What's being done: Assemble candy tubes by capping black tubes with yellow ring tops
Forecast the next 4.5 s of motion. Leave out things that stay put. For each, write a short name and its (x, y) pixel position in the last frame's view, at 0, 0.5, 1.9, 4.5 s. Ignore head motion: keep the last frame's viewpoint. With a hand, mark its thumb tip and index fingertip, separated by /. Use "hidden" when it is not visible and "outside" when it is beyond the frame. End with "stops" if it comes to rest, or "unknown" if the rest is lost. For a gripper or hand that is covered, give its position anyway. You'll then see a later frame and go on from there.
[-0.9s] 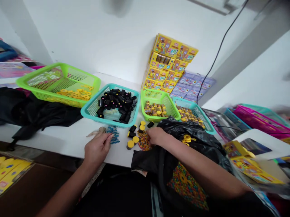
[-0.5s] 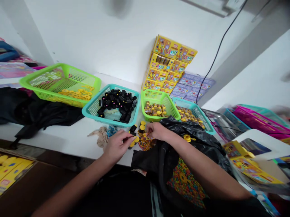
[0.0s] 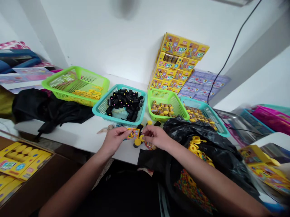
black tube with yellow cap: (137, 143) (136, 141) (148, 146) (164, 143)
colorful yellow sticker label: (133, 133) (121, 140) (142, 149) hidden
left hand: (133, 131)/(131, 136) (124, 142)/(117, 144) (146, 149)/(144, 148) (162, 134)/(166, 134)
right hand: (142, 139)/(142, 135) (138, 145)/(135, 140) (146, 153)/(146, 145) (160, 142)/(162, 135)

